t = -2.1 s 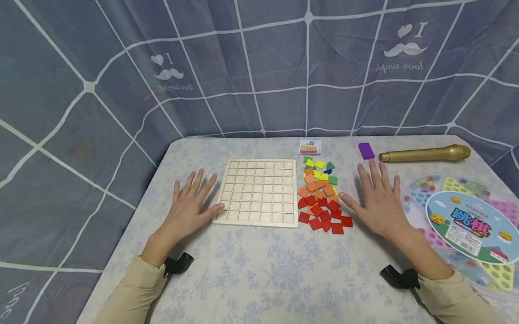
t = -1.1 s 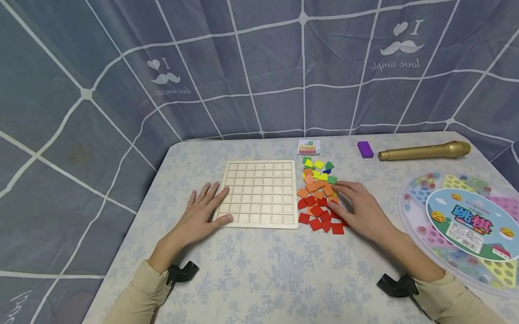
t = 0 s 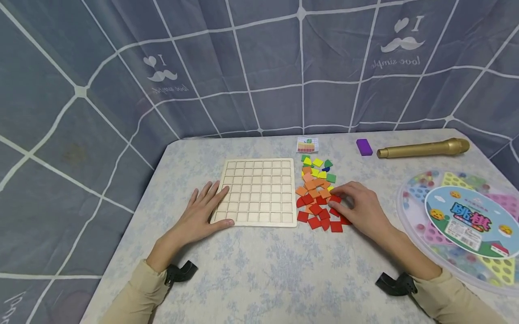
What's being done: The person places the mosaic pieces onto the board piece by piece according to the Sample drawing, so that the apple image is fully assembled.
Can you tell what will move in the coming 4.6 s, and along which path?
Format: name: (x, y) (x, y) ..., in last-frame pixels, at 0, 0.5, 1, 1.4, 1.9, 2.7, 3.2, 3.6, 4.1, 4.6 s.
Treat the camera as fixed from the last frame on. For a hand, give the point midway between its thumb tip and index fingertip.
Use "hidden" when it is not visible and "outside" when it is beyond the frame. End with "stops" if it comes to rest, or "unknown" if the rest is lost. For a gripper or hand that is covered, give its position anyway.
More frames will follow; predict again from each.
red square tile: (335, 199) (329, 194) (288, 198) (276, 205) stops
orange square tile: (311, 184) (311, 184) (311, 184) (311, 184) (311, 184) (311, 184) (309, 185) (297, 187) (272, 196) (268, 196)
right hand: (328, 200) (322, 196) (281, 200) (268, 207) (272, 207) (303, 184) (304, 186) (292, 188) (268, 197) (263, 197)

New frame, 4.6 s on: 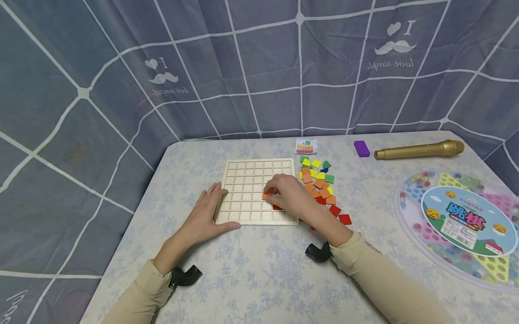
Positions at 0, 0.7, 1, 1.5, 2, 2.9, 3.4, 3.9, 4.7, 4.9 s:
orange square tile: (307, 179) (307, 179) (307, 179) (310, 180) (303, 179) (277, 195) stops
right hand: (262, 197) (288, 182) (302, 178) (303, 180) (295, 180) (273, 194) (275, 196) (299, 176) (302, 178) (295, 179)

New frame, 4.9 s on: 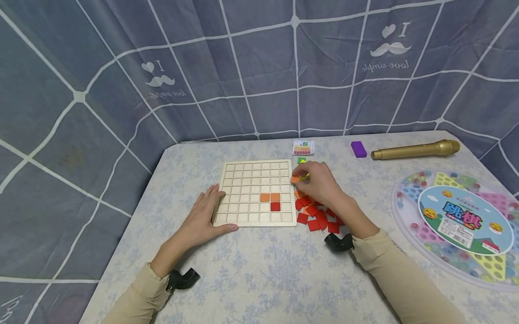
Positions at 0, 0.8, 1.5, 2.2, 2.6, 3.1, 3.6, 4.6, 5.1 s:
orange square tile: (295, 179) (275, 189) stops
orange square tile: (319, 185) (319, 185) (319, 185) (319, 185) (319, 185) (316, 186) (286, 184) (265, 189) (265, 188)
right hand: (292, 180) (271, 189) (275, 186) (309, 175) (311, 178) (310, 187) (280, 186) (260, 190) (269, 191)

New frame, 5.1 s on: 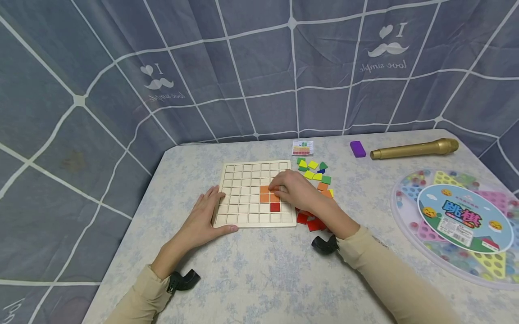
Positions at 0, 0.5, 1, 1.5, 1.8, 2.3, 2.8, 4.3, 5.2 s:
orange square tile: (308, 191) (308, 191) (308, 191) (306, 190) (305, 188) (275, 184) (255, 186) stops
right hand: (269, 192) (289, 190) (298, 193) (302, 192) (298, 190) (269, 182) (250, 185) (302, 194) (315, 196)

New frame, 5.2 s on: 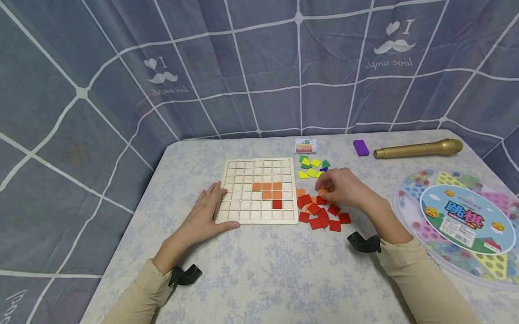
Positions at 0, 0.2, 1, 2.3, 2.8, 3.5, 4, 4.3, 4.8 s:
orange square tile: (323, 193) (317, 189) (260, 192) (257, 195) stops
orange square tile: (335, 192) (335, 192) (335, 192) (335, 192) (331, 190) (326, 186) (282, 185) (259, 181) (248, 184)
right hand: (317, 194) (311, 190) (254, 194) (279, 189) (323, 190) (320, 186) (275, 183) (252, 182) (239, 185)

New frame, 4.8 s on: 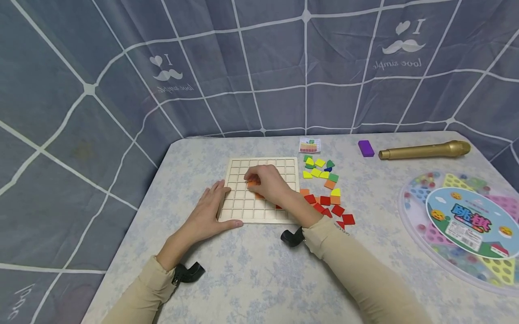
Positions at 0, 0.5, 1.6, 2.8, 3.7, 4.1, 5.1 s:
orange square tile: (304, 192) (304, 192) (310, 191) (270, 190) (256, 193) stops
right hand: (243, 184) (250, 186) (305, 191) (266, 191) (253, 197) (257, 197) (317, 198)

